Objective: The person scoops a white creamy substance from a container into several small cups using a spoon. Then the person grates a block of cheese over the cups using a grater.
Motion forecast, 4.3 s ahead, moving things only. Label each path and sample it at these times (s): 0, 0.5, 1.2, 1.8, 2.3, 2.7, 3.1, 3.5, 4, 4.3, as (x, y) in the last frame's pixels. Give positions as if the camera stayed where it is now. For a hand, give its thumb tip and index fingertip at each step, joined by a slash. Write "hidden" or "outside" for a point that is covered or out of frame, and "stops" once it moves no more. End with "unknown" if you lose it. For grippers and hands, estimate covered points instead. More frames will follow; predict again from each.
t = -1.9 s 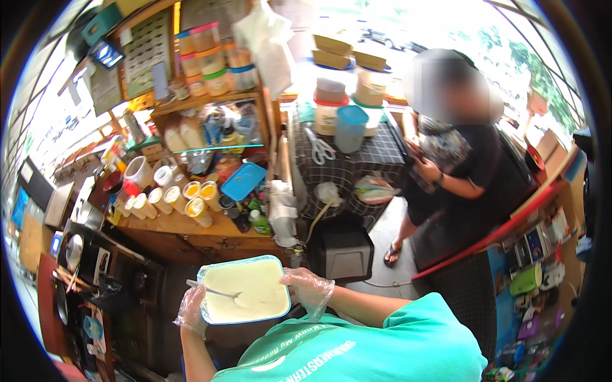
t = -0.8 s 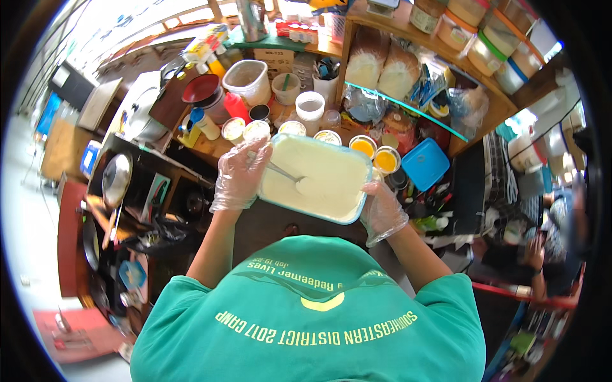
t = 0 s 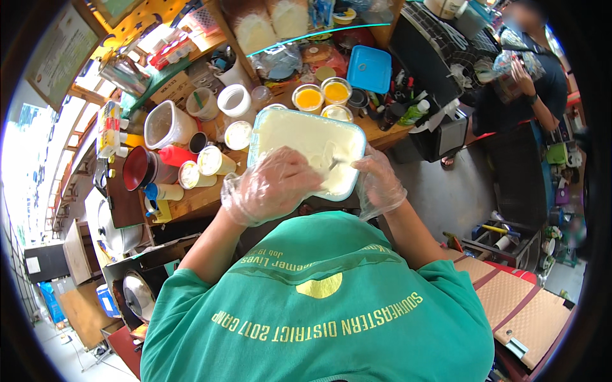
blue rectangular tub of cream: (307, 151) (359, 150) (391, 145) (381, 142) (372, 146) (370, 143) (371, 137) (375, 135) (382, 129) (385, 129)
metal spoon: (325, 170) (372, 171) (394, 178) (371, 160) (337, 141) (332, 136) (324, 125) (368, 147) (386, 158) (374, 150)
left hand: (306, 182)/(312, 174) (349, 190)/(356, 184) (376, 178)/(377, 177) (334, 160)/(341, 160) (302, 145)/(311, 145) (300, 138)/(307, 138) (295, 127)/(303, 127) (344, 159)/(350, 147) (354, 171)/(371, 167) (351, 151)/(357, 147)
right hand: (358, 162)/(342, 136) (409, 166)/(391, 140) (430, 162)/(419, 140) (422, 162)/(410, 150) (410, 163)/(397, 156) (407, 162)/(395, 155) (408, 156)/(397, 150) (411, 157)/(399, 145) (420, 157)/(407, 135) (422, 156)/(410, 133)

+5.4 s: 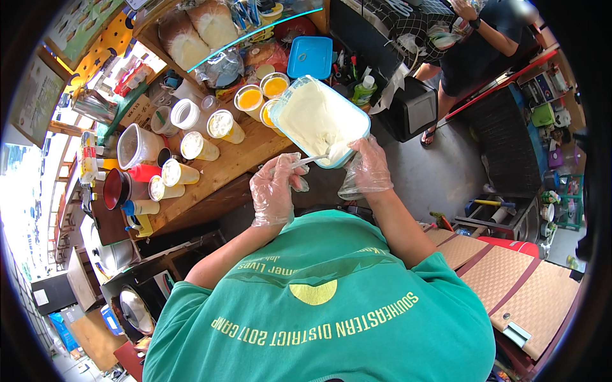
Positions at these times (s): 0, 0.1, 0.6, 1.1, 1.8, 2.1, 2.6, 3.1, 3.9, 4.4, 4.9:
blue rectangular tub of cream: (320, 121) (322, 121) (323, 131) (328, 139) (326, 144) (326, 146) (327, 146) (325, 149) (324, 151) (326, 152) (331, 150)
metal spoon: (315, 159) (315, 154) (282, 124) (260, 119) (262, 122) (260, 121) (259, 114) (258, 113) (264, 120) (259, 111) (251, 115)
left hand: (287, 156)/(296, 158) (282, 153)/(294, 154) (248, 129)/(258, 128) (246, 129)/(249, 122) (251, 137)/(255, 130) (247, 137)/(252, 129) (240, 136)/(245, 128) (242, 127)/(245, 121) (250, 129)/(251, 125) (243, 125)/(246, 120) (231, 125)/(233, 123)
right hand: (353, 142)/(350, 130) (357, 143)/(353, 131) (357, 145)/(351, 140) (359, 151)/(356, 150) (358, 156)/(352, 152) (357, 157)/(351, 151) (356, 159)/(353, 158) (356, 158)/(351, 161) (353, 162)/(350, 160) (355, 163)/(352, 163) (364, 158)/(358, 159)

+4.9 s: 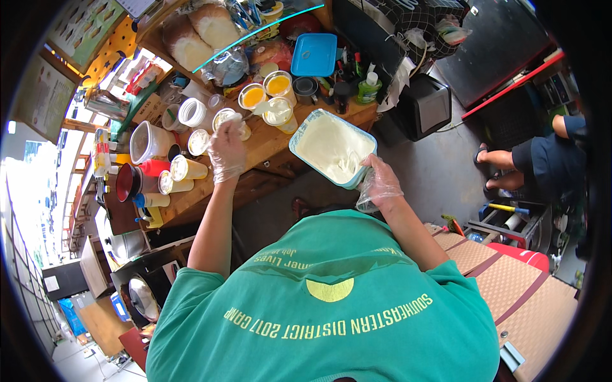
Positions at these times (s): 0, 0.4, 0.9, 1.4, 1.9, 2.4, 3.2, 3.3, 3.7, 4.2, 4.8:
blue rectangular tub of cream: (333, 148) (335, 138) (340, 139) (327, 122) (296, 97) (277, 88) (277, 81) (278, 81) (285, 74) (289, 71) (299, 69)
metal spoon: (252, 114) (309, 143) (362, 162) (339, 147) (298, 125) (254, 113) (279, 113) (278, 109) (259, 93) (222, 86) (236, 100)
left hand: (233, 124)/(235, 122) (289, 143)/(292, 140) (340, 176)/(353, 172) (320, 167)/(329, 157) (277, 139)/(285, 130) (238, 125)/(242, 119) (256, 118)/(268, 118) (252, 114)/(264, 114) (231, 101)/(240, 101) (196, 95)/(206, 93) (230, 115)/(235, 104)
right hand: (365, 157)/(361, 158) (373, 147)/(363, 138) (387, 146)/(366, 126) (376, 130)/(357, 105) (343, 105)/(325, 85) (322, 93)/(307, 74) (308, 92)/(314, 79) (311, 90)/(314, 80) (315, 79)/(312, 76) (314, 73)/(314, 71) (328, 74)/(325, 72)

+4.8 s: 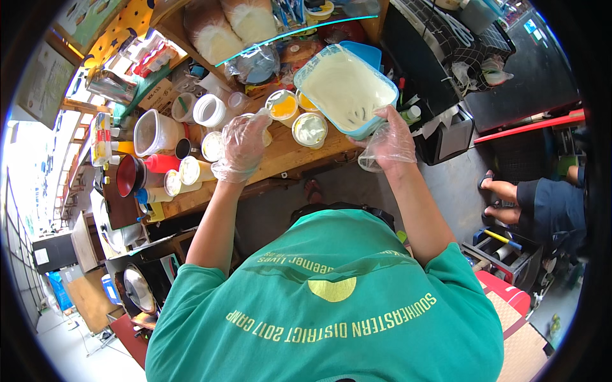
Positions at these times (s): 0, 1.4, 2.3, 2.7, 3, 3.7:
blue rectangular tub of cream: (345, 91) (360, 108) (344, 98) (325, 90) (319, 92) (327, 93)
metal spoon: (268, 112) (268, 105) (257, 89) (288, 102) (311, 124) (262, 96)
left hand: (257, 128)/(265, 118) (250, 128)/(257, 117) (224, 94)/(233, 94) (272, 117)/(279, 112) (289, 128)/(291, 124) (232, 95)/(242, 97)
right hand: (380, 108)/(371, 98) (396, 130)/(385, 118) (378, 116)/(372, 104) (368, 115)/(357, 91) (360, 112)/(355, 93) (367, 109)/(354, 98)

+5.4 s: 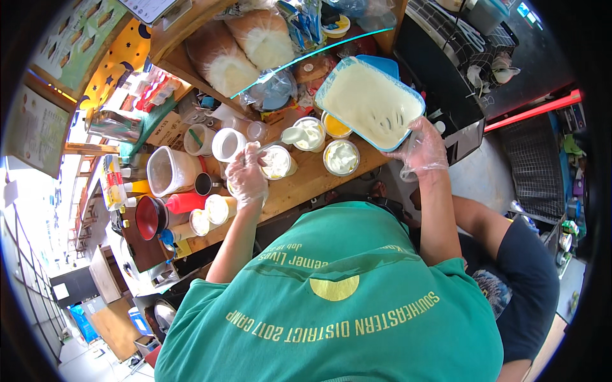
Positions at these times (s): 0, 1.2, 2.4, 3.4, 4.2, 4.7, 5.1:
blue rectangular tub of cream: (369, 104) (366, 94) (404, 103) (398, 100) (396, 106) stops
metal spoon: (273, 143) (358, 134) (333, 133) (317, 129) (313, 128) (305, 127) (300, 123)
left hand: (251, 147)/(259, 151) (336, 131)/(340, 136) (325, 159)/(333, 144) (305, 147)/(305, 142) (296, 149)/(296, 145) (286, 146)/(286, 139) (280, 140)/(280, 133)
right hand: (412, 121)/(398, 107) (398, 109)/(399, 95) (442, 121)/(429, 112) (433, 119)/(426, 108) (427, 122)/(424, 111) stops

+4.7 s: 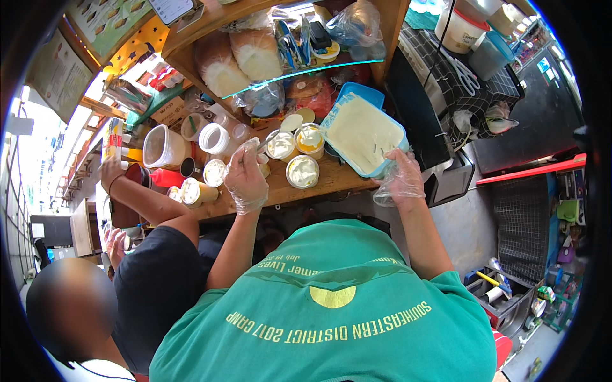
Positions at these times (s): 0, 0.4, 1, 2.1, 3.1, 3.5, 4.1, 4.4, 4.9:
blue rectangular tub of cream: (364, 133) (363, 133) (352, 130) (353, 119) (369, 110) (376, 122) (379, 135) (375, 133) (375, 131)
metal spoon: (272, 137) (266, 132) (328, 146) (289, 117) (296, 147) (289, 140) (293, 145) (294, 144) (303, 149)
left hand: (251, 148)/(254, 143) (244, 142)/(248, 137) (312, 152)/(316, 149) (249, 106)/(260, 111) (282, 164)/(287, 156) (273, 152)/(278, 145) (275, 158)/(281, 152) (279, 157)/(284, 151) (290, 157)/(294, 152)
right hand: (388, 152)/(392, 142) (387, 151)/(391, 141) (387, 156)/(382, 132) (385, 139)/(379, 129) (403, 134)/(394, 120) (409, 152)/(401, 134) (414, 163)/(402, 146) (416, 154)/(401, 140) (420, 147)/(398, 133)

